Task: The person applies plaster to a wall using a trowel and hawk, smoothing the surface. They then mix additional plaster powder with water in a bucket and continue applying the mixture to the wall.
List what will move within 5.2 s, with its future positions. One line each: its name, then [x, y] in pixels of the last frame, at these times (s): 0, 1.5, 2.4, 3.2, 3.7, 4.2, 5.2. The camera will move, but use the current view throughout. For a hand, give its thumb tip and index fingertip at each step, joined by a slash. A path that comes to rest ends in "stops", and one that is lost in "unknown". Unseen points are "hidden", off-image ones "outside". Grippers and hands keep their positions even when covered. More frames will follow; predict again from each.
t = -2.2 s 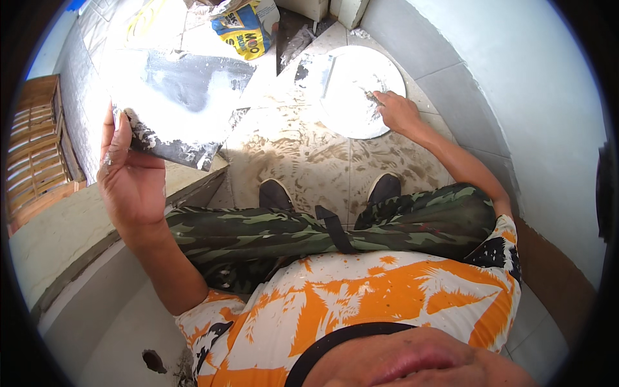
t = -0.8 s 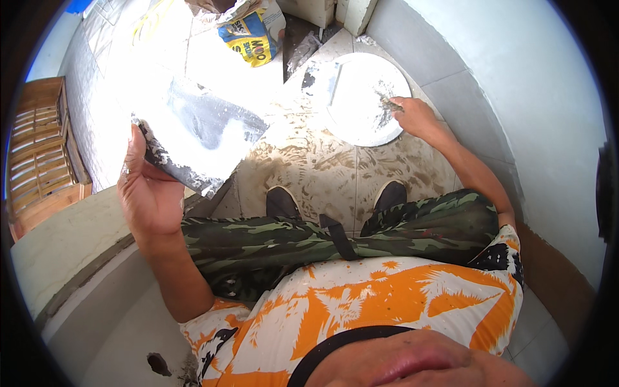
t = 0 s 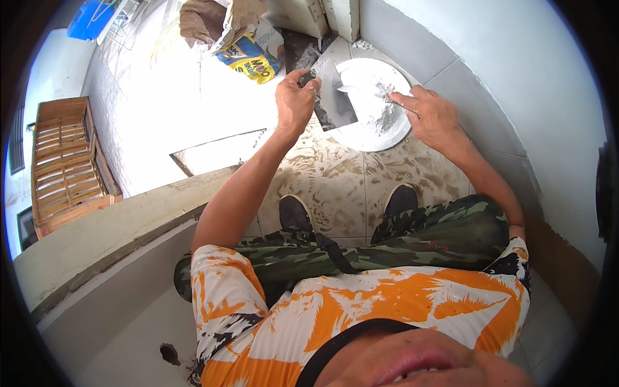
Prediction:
wide metal scraper with black grip: [329, 95] [304, 104] [284, 112] [244, 144] stops
plaster-covered putty knife with handle: [384, 95] [366, 111] [355, 112] [327, 113] [326, 112] [343, 125] [337, 171]
white plastic tube container with yellow label: hidden hidden hidden [182, 282] [189, 269] [123, 287] [172, 163]
left hand: [318, 82]/[311, 76] [290, 92]/[288, 91] [267, 100]/[267, 100] [160, 310]/[160, 308] [198, 257]/[193, 266] [138, 275]/[122, 277] [197, 176]/[185, 145]
right hand: [414, 111]/[394, 97] [381, 126]/[381, 111] [373, 130]/[370, 129] [348, 141]/[346, 129] [349, 139]/[347, 125] [353, 142]/[354, 139] [387, 181]/[384, 181]

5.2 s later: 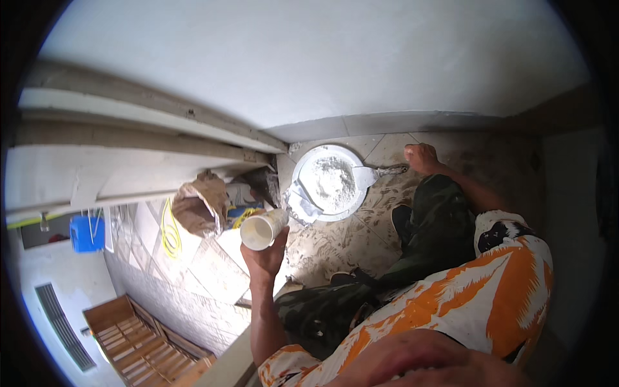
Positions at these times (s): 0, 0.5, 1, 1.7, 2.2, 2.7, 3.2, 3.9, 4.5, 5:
white plastic tube container with yellow label: [264, 227] [429, 165] [526, 72] [564, 92] [573, 67] hidden hidden hidden hidden hidden
left hand: [287, 231]/[266, 214] [420, 222]/[395, 179] [507, 97]/[493, 66] [537, 50]/[533, 49] unknown
right hand: [409, 154]/[408, 156] [446, 202]/[436, 162] [512, 71]/[505, 85] [556, 91]/[560, 99] [568, 66]/[573, 75] unknown

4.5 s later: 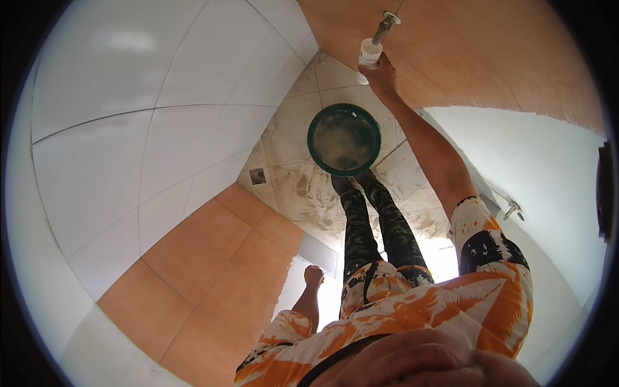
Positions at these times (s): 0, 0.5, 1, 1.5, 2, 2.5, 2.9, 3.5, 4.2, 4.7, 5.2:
white plastic tube container with yellow label: [368, 59] [382, 62] [380, 65] [395, 68] [405, 75] [414, 81] [416, 84] [423, 88] [424, 90] stops
left hand: [316, 266]/[321, 268] [328, 261]/[331, 260] [328, 268]/[328, 267] [332, 270]/[333, 269] [337, 271]/[337, 270] [342, 272]/[342, 269] [342, 274]/[343, 273] [347, 275]/[346, 273] [348, 275]/[348, 273] [351, 266]/[350, 264] [359, 248]/[360, 248]
right hand: [357, 66]/[370, 54] [371, 65]/[385, 55] [371, 72]/[386, 61] [387, 77]/[398, 62] [397, 83]/[408, 68] [405, 88]/[415, 74] [407, 88]/[419, 82] [413, 93]/[426, 85] [413, 95]/[425, 87] [415, 94]/[428, 87] [418, 97]/[431, 87]

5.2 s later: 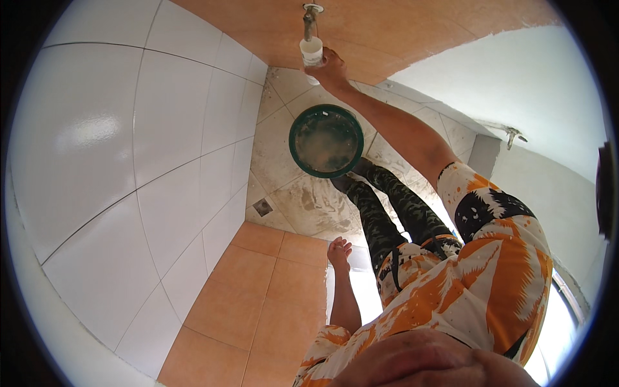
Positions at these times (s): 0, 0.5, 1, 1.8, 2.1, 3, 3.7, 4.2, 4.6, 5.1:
white plastic tube container with yellow label: [312, 58] [311, 59] [312, 60] [314, 58] [313, 60] [312, 62] [307, 59] [351, 68] [428, 128] [461, 160]
metal faucet handle: [309, 15] [309, 15] [309, 15] [313, 20] [316, 17] [320, 20] [329, 18] [314, 18] [269, 24] [246, 28]
left hand: [339, 239]/[341, 238] [342, 251]/[342, 249] [340, 248]/[341, 247] [316, 22]/[301, 31] [318, 23]/[302, 27] [314, 29]/[303, 30] [317, 27]/[301, 25] [295, 25]/[278, 24] [256, 31]/[246, 35] [236, 32]/[227, 37]
right hand: [303, 69]/[315, 51] [302, 71]/[314, 51] [303, 71]/[315, 52] [311, 73]/[319, 54] [311, 74]/[319, 54] [310, 76]/[317, 56] [310, 74]/[316, 55] [343, 76]/[356, 66] [414, 125]/[428, 125] [452, 155]/[461, 159]

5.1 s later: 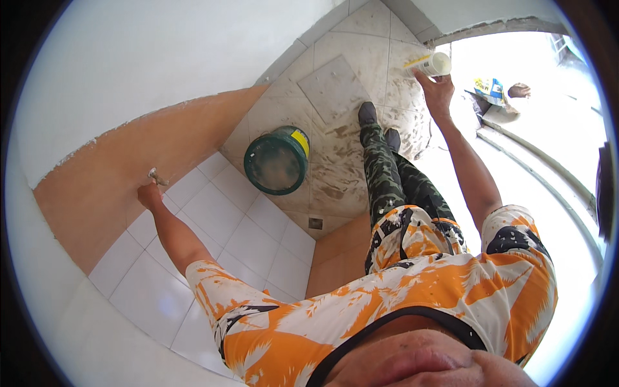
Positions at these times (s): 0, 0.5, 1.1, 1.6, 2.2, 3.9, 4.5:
white plastic tube container with yellow label: [427, 66] [436, 69] [443, 73] [450, 73] [450, 89] [445, 103] [439, 114]
metal faucet handle: [153, 178] [152, 186] [151, 192] [151, 197] [165, 197] hidden hidden
left hand: [154, 179]/[154, 189] [153, 187]/[151, 197] [152, 193]/[151, 205] [151, 198]/[151, 209] [381, 120]/[374, 94] [437, 108]/[447, 99] [431, 115]/[440, 107]
right hand: [415, 71]/[427, 63] [424, 74]/[435, 67] [432, 76]/[444, 70] [439, 76]/[449, 70] [438, 91]/[455, 81] [414, 157]/[420, 160] [416, 160]/[418, 163]

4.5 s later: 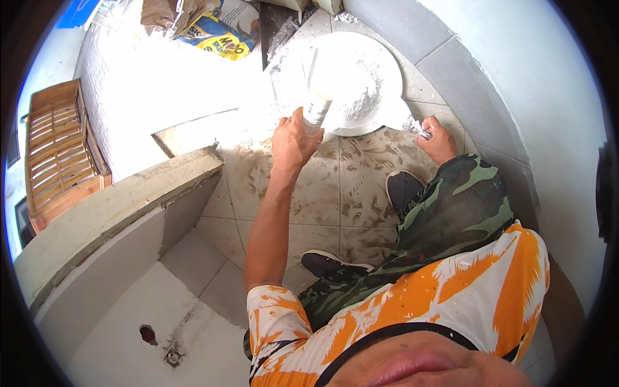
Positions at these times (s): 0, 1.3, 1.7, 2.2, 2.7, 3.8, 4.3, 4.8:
plaster-covered putty knife with handle: [407, 122] [405, 99] [405, 95] [404, 94] [403, 93] [360, 86] [370, 71] [364, 76]
white plastic tube container with yellow label: [315, 108] [332, 106] [334, 102] [335, 100] [333, 92] [290, 107] [297, 115] [294, 117]
left hand: [321, 133]/[299, 110] [327, 132]/[313, 113] [328, 128]/[315, 108] [329, 124]/[317, 105] [329, 116]/[315, 97] [308, 129]/[281, 111] [314, 136]/[283, 118] [312, 138]/[279, 119]
right hand: [419, 138]/[426, 130] [412, 116]/[413, 99] [412, 111]/[413, 96] [408, 109]/[411, 93] [406, 107]/[409, 92] [380, 92]/[370, 85] [387, 74]/[375, 67] [381, 67]/[367, 66]

